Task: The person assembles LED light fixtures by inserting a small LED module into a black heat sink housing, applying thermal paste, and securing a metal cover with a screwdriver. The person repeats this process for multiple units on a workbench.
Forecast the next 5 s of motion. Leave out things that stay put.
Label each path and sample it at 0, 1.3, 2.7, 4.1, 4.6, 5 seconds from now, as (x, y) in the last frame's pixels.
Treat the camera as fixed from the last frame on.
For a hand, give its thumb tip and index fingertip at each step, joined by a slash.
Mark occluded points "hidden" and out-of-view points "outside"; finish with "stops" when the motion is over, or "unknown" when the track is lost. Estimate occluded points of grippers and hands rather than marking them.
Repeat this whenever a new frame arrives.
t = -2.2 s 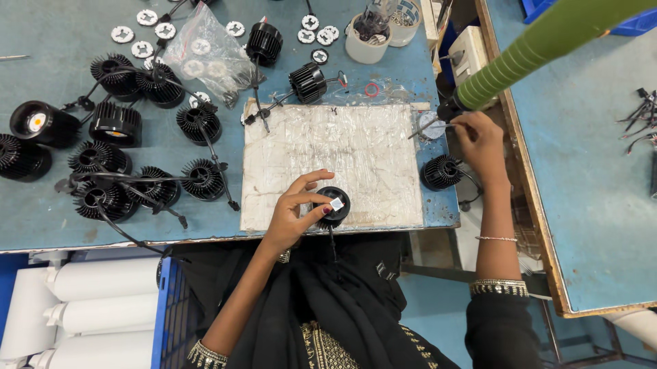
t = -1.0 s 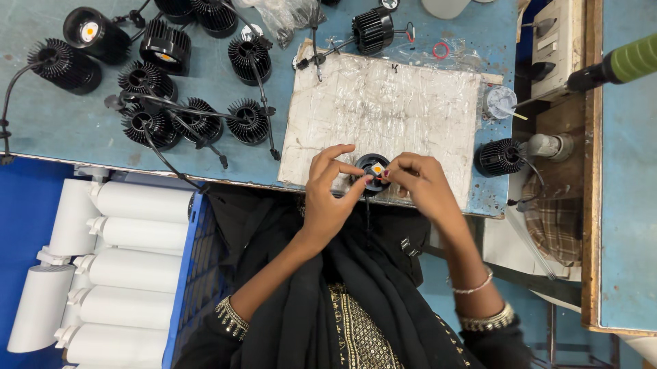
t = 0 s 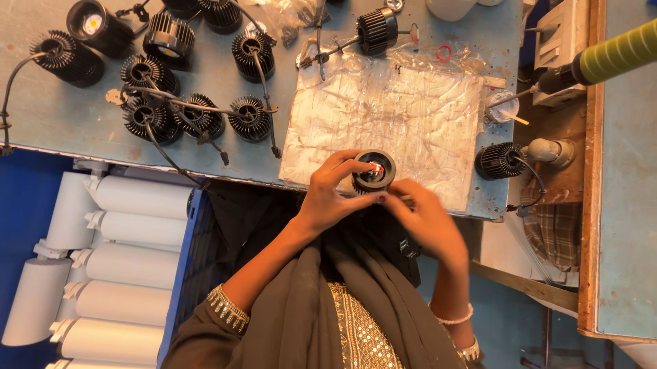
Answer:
black cylindrical heat sink housing: (374, 172) (393, 210) (371, 185) (370, 191) (370, 188) (367, 187)
small square white and yellow LED module: (375, 168) (397, 210) (373, 185) (374, 192) (372, 188) (370, 187)
small round shiny cover with black rim: (394, 4) (394, 4) (394, 4) (394, 4) (396, 58) (397, 101)
left hand: (379, 195)/(372, 165) (394, 245)/(393, 209) (370, 209)/(373, 181) (372, 216)/(366, 170) (371, 211)/(364, 167) (370, 210)/(362, 165)
right hand: (386, 194)/(383, 185) (376, 230)/(382, 213) (398, 196)/(394, 184) (387, 25)/(382, 21) unknown

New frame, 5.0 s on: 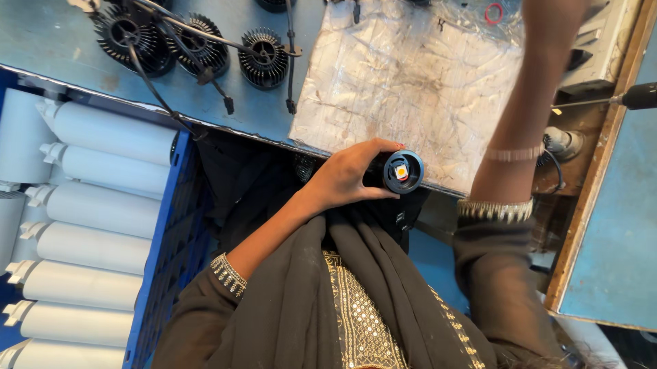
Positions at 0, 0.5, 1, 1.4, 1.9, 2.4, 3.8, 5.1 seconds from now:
small round shiny cover with black rim: (446, 79) (435, 140) stops
left hand: (394, 196)/(399, 147) (394, 196)/(392, 158) (392, 198)/(398, 170) (393, 197)/(400, 173) (391, 199)/(401, 174) (390, 197)/(400, 177) (390, 197)/(393, 166) (387, 172)/(392, 160)

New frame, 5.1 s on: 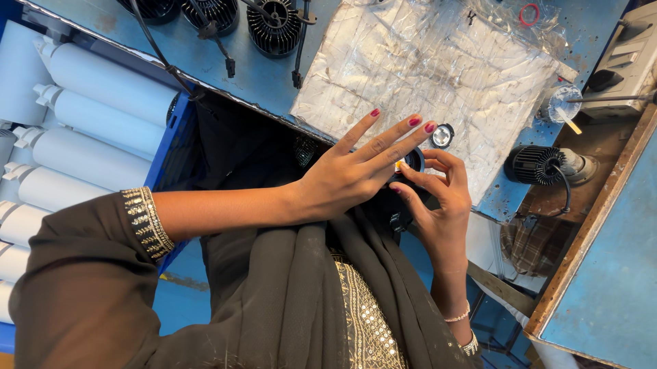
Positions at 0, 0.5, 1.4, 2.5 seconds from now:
left hand: (386, 168)/(394, 156) (381, 168)/(384, 160) (391, 185)/(408, 158) (379, 186)/(399, 157)
right hand: (390, 190)/(403, 165) (394, 188)/(404, 163) (398, 187)/(407, 163) (398, 201)/(402, 176)

